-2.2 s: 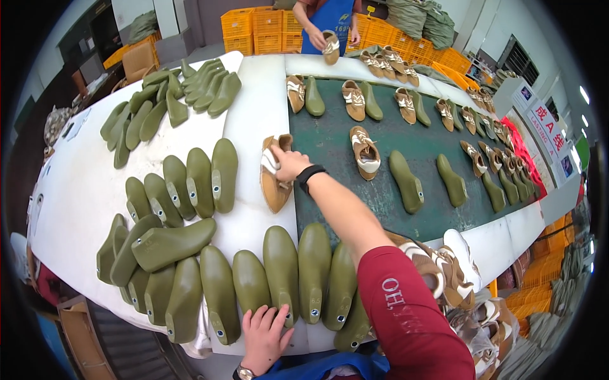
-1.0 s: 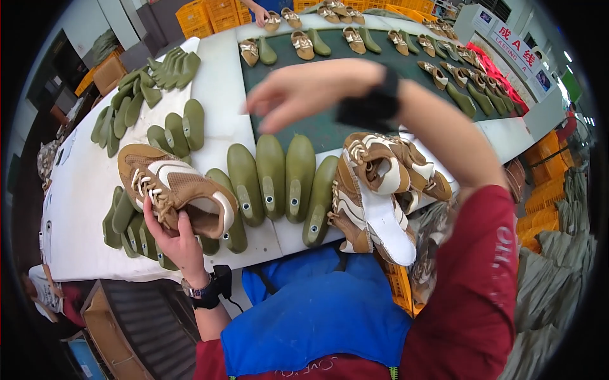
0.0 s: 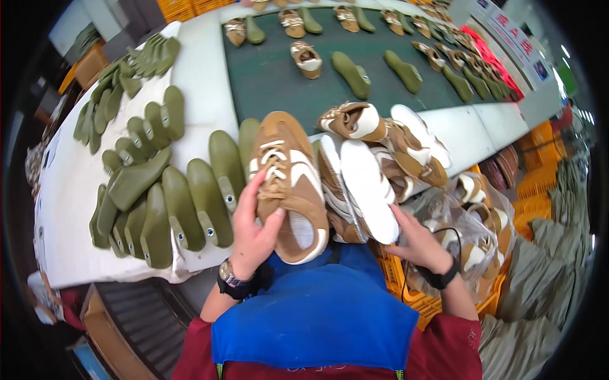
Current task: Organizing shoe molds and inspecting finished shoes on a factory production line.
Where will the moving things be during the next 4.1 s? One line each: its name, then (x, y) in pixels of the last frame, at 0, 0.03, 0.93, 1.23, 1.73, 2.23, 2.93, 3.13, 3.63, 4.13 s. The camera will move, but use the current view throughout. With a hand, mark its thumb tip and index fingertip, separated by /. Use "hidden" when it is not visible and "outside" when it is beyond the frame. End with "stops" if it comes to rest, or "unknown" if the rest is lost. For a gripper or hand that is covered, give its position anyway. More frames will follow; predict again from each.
brown and white sneaker: (288, 185) (288, 185) (296, 216) (302, 182) (309, 188) (448, 136) (398, 129) (399, 136) (437, 147) (442, 160)
green plastic shoe mold: (284, 154) (284, 154) (284, 154) (284, 154) (284, 154) (284, 154) (284, 154) (284, 154) (288, 154) (262, 116)
left hand: (279, 210)/(262, 173) (281, 210)/(265, 174) (272, 191)/(280, 181) (291, 204)/(297, 175) (286, 222)/(300, 221) (280, 208)/(285, 183) (407, 169)/(411, 160) (393, 194)/(394, 184) (293, 205)/(292, 180) (251, 97)/(256, 100)
right hand: (392, 248)/(398, 205) (394, 250)/(397, 205) (337, 217)/(329, 219) (324, 186)/(311, 157) (343, 181)/(344, 161) (471, 143)/(484, 121) (421, 155)/(445, 146) (423, 152)/(442, 140) (461, 158)/(474, 146) (463, 174)/(475, 162)

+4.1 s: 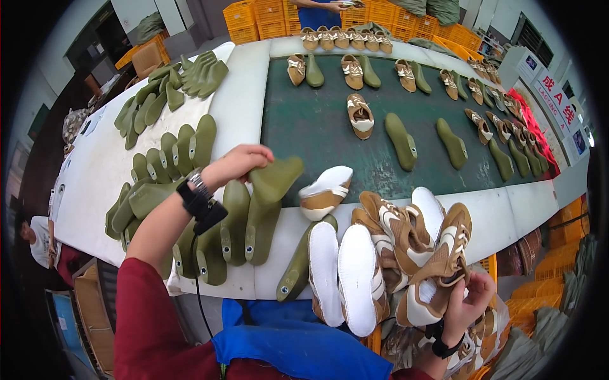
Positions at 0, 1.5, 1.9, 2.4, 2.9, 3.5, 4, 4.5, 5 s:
brown and white sneaker: (440, 266) (425, 250) (312, 146) (299, 118) (304, 122) stops
brown and white sneaker: (325, 193) (222, 159) (201, 234) (194, 227) (191, 222) (266, 247) (280, 235) (270, 245) (264, 249)
brown and white sneaker: (361, 278) (361, 278) (361, 278) (361, 278) (361, 278) (358, 271) (348, 259) (352, 246) (359, 255)
green plastic shoe mold: (276, 179) (337, 137) stops
left hand: (265, 161)/(272, 163) (209, 196)/(216, 177) (181, 282)/(198, 261) (179, 276)/(187, 254) (175, 274)/(195, 244) (246, 272)/(271, 249) (265, 254)/(280, 249) (256, 257)/(277, 250) (250, 257)/(272, 250)
right hand: (459, 284)/(475, 275) (451, 263)/(459, 253) (316, 126)/(316, 122) (295, 137)/(297, 130) (278, 173)/(272, 157) (334, 328)/(355, 300) (312, 308)/(327, 278) (327, 305)/(330, 279) (346, 295)/(377, 259)

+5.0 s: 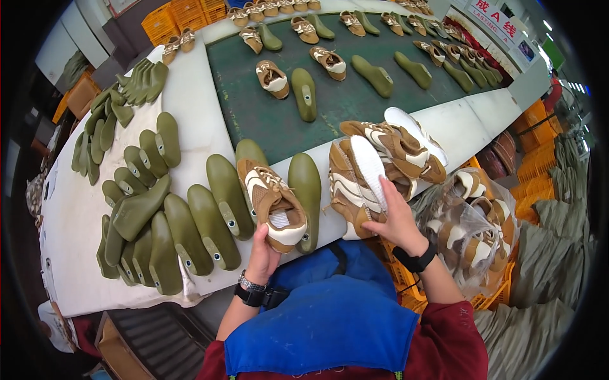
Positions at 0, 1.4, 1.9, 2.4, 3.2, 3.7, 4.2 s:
brown and white sneaker: (272, 204) (272, 205) (269, 194) (288, 192) (379, 166) (388, 174) (404, 177)
brown and white sneaker: (362, 180) (367, 144) (355, 156) (359, 153) stops
green plastic shoe mold: (305, 199) (305, 199) (305, 199) (305, 199) (305, 199) (297, 200) (234, 98)
left hand: (260, 222)/(276, 209) (264, 226)/(272, 207) (248, 229)/(267, 207) (265, 228)/(237, 198) (304, 239)/(288, 213) (297, 212)/(278, 192) (228, 99)/(219, 91)
right hand: (365, 223)/(380, 177) (373, 175)/(387, 127) (376, 195)/(374, 159) (309, 204)/(298, 179) (408, 170)/(420, 146) (406, 170)/(415, 147) (427, 181)/(439, 162)

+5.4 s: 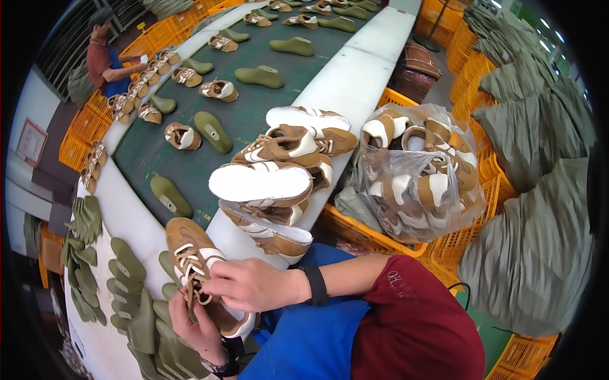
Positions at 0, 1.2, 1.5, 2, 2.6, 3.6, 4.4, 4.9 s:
brown and white sneaker: (207, 275) (145, 308) (147, 313) (177, 291) (195, 282) (208, 271) stops
left hand: (196, 300)/(187, 287) (206, 317)/(186, 323) (206, 321)/(186, 327) (237, 308)/(214, 307) (247, 296)/(227, 296) (258, 290)/(238, 287) stops
right hand: (227, 296)/(210, 286) (253, 298)/(235, 290) (275, 300)/(267, 295) (266, 290)/(268, 286) (266, 286)/(255, 280) (272, 288)/(259, 279) (273, 289)/(259, 281) (273, 284)/(258, 277)

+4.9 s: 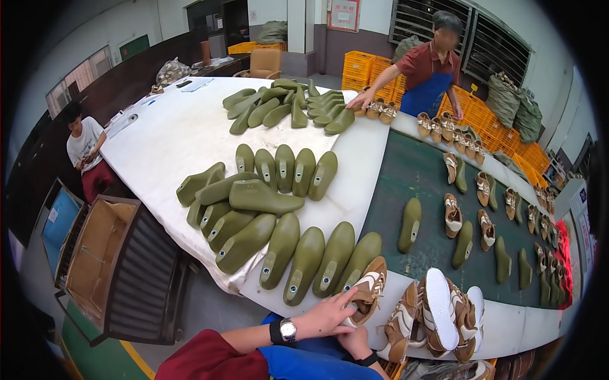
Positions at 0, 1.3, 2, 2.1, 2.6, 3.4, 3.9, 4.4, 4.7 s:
brown and white sneaker: (366, 291) (364, 288) (366, 289) (366, 286) (367, 186) (402, 202) (424, 212) stops
left hand: (351, 330)/(350, 312) (344, 333)/(343, 321) (343, 330)/(343, 319) (344, 329)/(340, 318) (361, 195)/(354, 186) (391, 216)/(391, 203) (367, 274)/(392, 258) (353, 353)/(369, 342) (375, 338)/(386, 324)
right hand: (334, 330)/(339, 315) (342, 327)/(344, 316) (331, 327)/(337, 316) (332, 323)/(339, 314) (337, 321)/(338, 322) (329, 326)/(330, 325) (328, 327)/(329, 323) (450, 335)/(470, 326) (433, 331)/(452, 326)

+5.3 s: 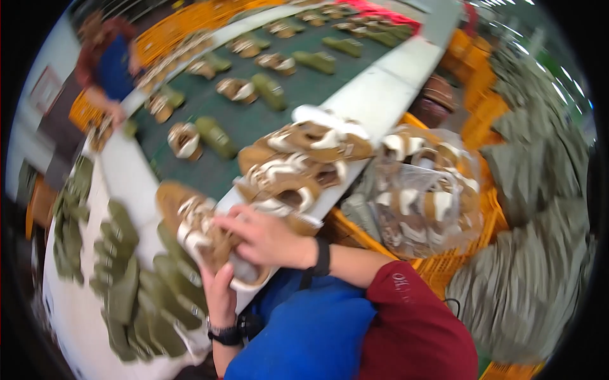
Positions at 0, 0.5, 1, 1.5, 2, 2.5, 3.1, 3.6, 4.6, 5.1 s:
brown and white sneaker: (211, 236) (226, 225) (226, 237) (228, 240) (213, 243) (241, 233) (242, 238) (243, 239) (246, 234) (251, 240)
green plastic shoe mold: (196, 231) (196, 231) (196, 231) (196, 231) (196, 231) (196, 231) (202, 231) (178, 184) (170, 191) (170, 191)
left hand: (230, 264)/(208, 234) (216, 258)/(204, 244) (218, 265)/(195, 255) (231, 272)/(235, 262) (208, 267)/(198, 248) (217, 279)/(188, 261) (215, 246)/(208, 229) (184, 186)/(179, 181) (209, 272)/(182, 269) (211, 258)/(191, 249)
right hand: (244, 244)/(219, 220) (240, 249)/(226, 224) (251, 254)/(228, 255) (249, 248)/(240, 240) (243, 253)/(234, 241) (263, 274)/(265, 263) (268, 280)/(271, 267) (271, 279)/(272, 266) (267, 274)/(264, 260) (284, 270)/(273, 250)

